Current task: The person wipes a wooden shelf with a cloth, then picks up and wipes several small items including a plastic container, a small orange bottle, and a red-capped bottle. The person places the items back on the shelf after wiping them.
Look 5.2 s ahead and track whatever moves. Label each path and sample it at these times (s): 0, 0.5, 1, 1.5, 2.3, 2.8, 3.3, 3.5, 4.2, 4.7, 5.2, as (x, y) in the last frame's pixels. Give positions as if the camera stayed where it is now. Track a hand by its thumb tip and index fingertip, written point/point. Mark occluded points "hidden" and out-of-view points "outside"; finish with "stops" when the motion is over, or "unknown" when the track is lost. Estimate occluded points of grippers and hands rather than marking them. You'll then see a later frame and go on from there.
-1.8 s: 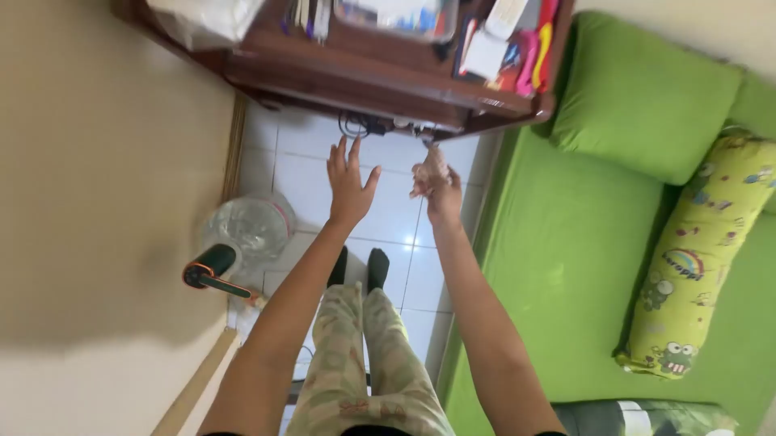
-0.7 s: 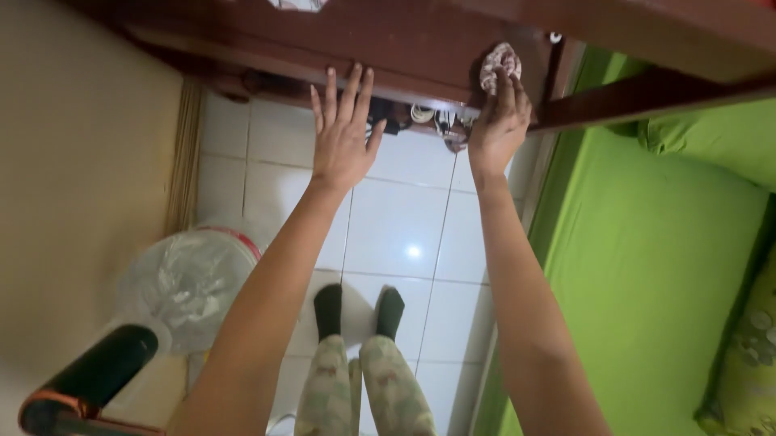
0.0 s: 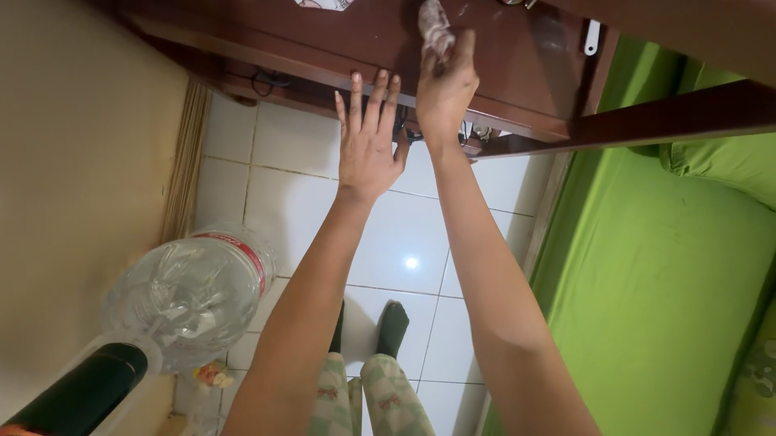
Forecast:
pink checkered cloth: (434, 27) outside outside outside (336, 8) (516, 64) (549, 53) (477, 57) (416, 34) (358, 13) (432, 51)
left hand: (400, 134)/(393, 78) (395, 136)/(400, 78) (392, 129)/(398, 67) (393, 132)/(395, 76) (386, 132)/(393, 65) (391, 140)/(397, 63) (395, 148)/(400, 74) (394, 150)/(401, 76) (401, 141)/(408, 66) (371, 131)/(368, 86) (231, 104)/(155, 55)
right hand: (434, 50)/(458, 33) outside (410, 1)/outside (399, 18)/outside (369, 18)/(337, 13) (509, 65)/(498, 69) (547, 69)/(578, 46) (484, 68)/(488, 51) unknown

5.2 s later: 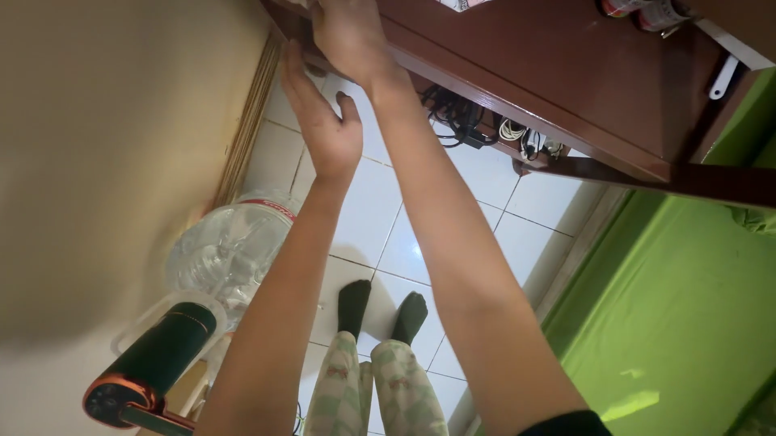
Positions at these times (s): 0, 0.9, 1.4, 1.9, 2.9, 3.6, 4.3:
pink checkered cloth: (531, 78) (613, 141) (613, 125) (495, 156) (424, 248) (489, 324) hidden
strawberry-print ice bag with blue cap: (463, 4) (463, 4) (463, 4) (463, 4) (463, 59) outside hidden
left hand: (342, 98)/(298, 46) (465, 193)/(469, 145) (479, 204)/(486, 155) (447, 87)/(410, 38) (436, 76)/(393, 18) (304, 297)/(338, 240) unknown

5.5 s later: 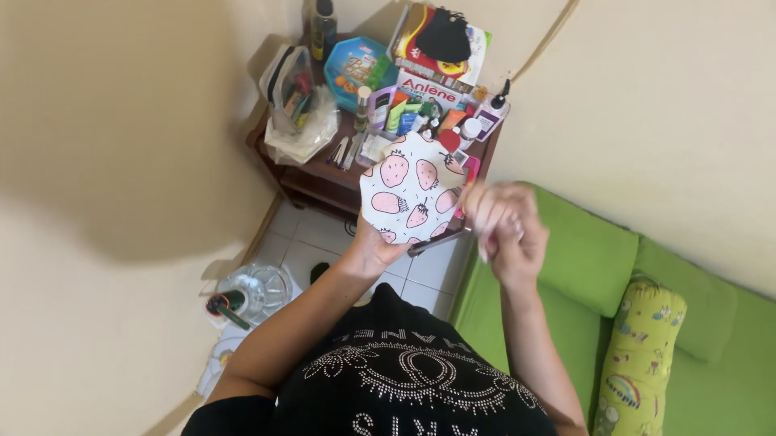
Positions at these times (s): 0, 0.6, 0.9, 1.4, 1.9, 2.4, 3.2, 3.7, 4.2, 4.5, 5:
pink checkered cloth: (490, 216) (407, 118) (422, 139) (361, 121) (355, 150) (378, 163) (441, 195) (437, 191) (423, 189) (419, 191) (420, 199)
strawberry-print ice bag with blue cap: (412, 189) (366, 150) (361, 137) (355, 139) (367, 135) (373, 147) (390, 150) (397, 152) stops
clear rectangular plastic container: (373, 149) (373, 149) (373, 149) (373, 149) (373, 149) (373, 149) (373, 149) (373, 149) (398, 153) stops
left hand: (390, 177)/(416, 175) (366, 121)/(388, 121) (357, 120)/(357, 96) (370, 152)/(346, 101) (373, 153)/(353, 102) (385, 169)/(364, 109) (408, 158)/(385, 129) (405, 170)/(373, 131) (391, 168)/(367, 143) (395, 164)/(372, 143) (385, 167)/(374, 149)
right hand: (484, 228)/(468, 217) (421, 139)/(423, 110) (430, 133)/(426, 124) (375, 144)/(374, 119) (367, 164)/(360, 134) (387, 180)/(379, 154) (445, 185)/(441, 182) (441, 179)/(437, 174) (430, 177)/(420, 174) (422, 174)/(418, 175) (423, 171)/(421, 172)

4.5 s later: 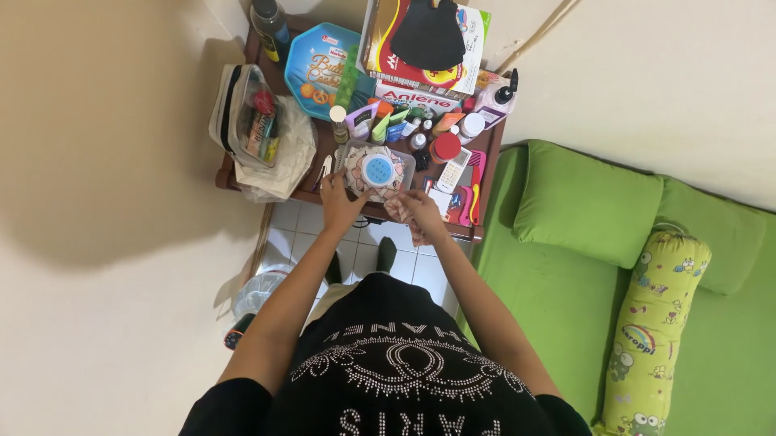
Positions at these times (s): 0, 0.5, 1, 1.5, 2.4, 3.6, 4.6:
pink checkered cloth: (404, 214) (406, 220) (395, 219) (404, 229) (349, 308) (412, 415) (389, 371)
left hand: (372, 193)/(344, 169) (362, 195)/(347, 174) (355, 195)/(341, 174) (369, 217)/(351, 201) (334, 301)/(336, 294) (400, 430)/(402, 405) (386, 363)/(389, 350)
right hand: (405, 196)/(403, 193) (407, 190)/(406, 187) (399, 202)/(411, 199) (413, 216)/(409, 209) (373, 302)/(366, 297) (432, 397)/(423, 392) (394, 372)/(394, 355)

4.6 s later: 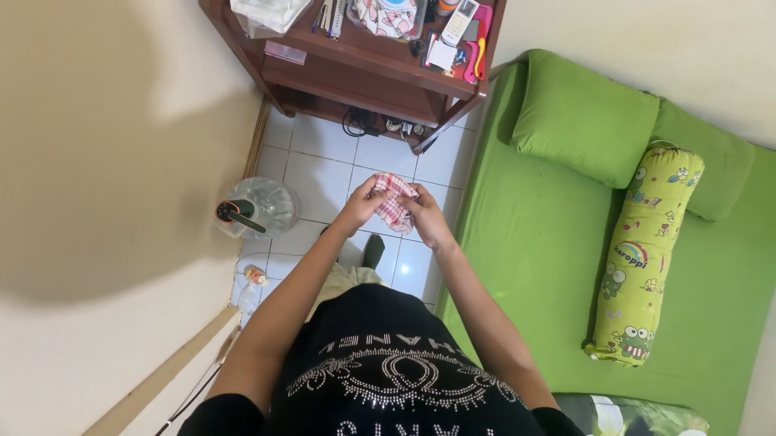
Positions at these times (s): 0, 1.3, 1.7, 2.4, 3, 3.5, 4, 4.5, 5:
pink checkered cloth: (393, 201) (391, 127) (389, 124) (394, 113) (362, 185) (388, 194) (404, 178) (435, 103) (489, 57)
left hand: (390, 191)/(394, 182) (388, 134)/(384, 116) (389, 128)/(384, 111) (394, 119)/(389, 104) (358, 188)/(358, 179) (382, 191)/(387, 177) (391, 171)/(399, 154) (424, 103)/(409, 80) outside
right hand: (399, 197)/(398, 187) (400, 129)/(412, 117) (402, 124)/(416, 112) (404, 121)/(411, 108) (386, 188)/(399, 175) (401, 197)/(400, 169) (416, 173)/(409, 154) (452, 95)/(446, 81) (504, 48)/(492, 33)

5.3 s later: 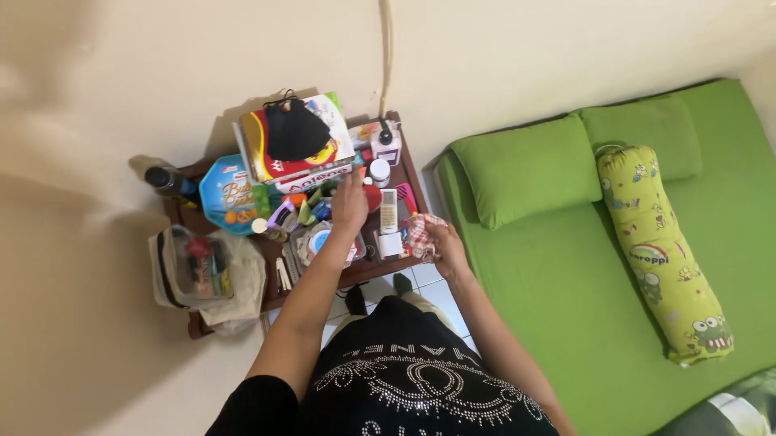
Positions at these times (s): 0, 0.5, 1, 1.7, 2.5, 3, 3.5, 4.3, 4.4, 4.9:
pink checkered cloth: (422, 235) (418, 229) (365, 216) (293, 286) (245, 305) (244, 320) (278, 311) (387, 249) (394, 243) (405, 215)
orange tube with white cap: (361, 195) (351, 219) (341, 243) (270, 254) (254, 303) (248, 302) (248, 304) (352, 253) (361, 247) (327, 167)
left hand: (363, 191)/(357, 164) (349, 189)/(347, 187) (302, 222)/(312, 217) (239, 273)/(268, 236) (210, 275)/(233, 259) (206, 264)/(229, 271) (218, 263)/(235, 263) (358, 259)/(345, 243) (371, 251)/(358, 237) (332, 167)/(329, 158)
right hand: (430, 226)/(426, 219) (415, 221)/(419, 213) (366, 213)/(360, 195) (306, 286)/(277, 280) (252, 307)/(216, 299) (255, 321)/(224, 317) (279, 320)/(264, 305) (379, 238)/(374, 233) (385, 231)/(381, 227) (400, 205)/(397, 199)

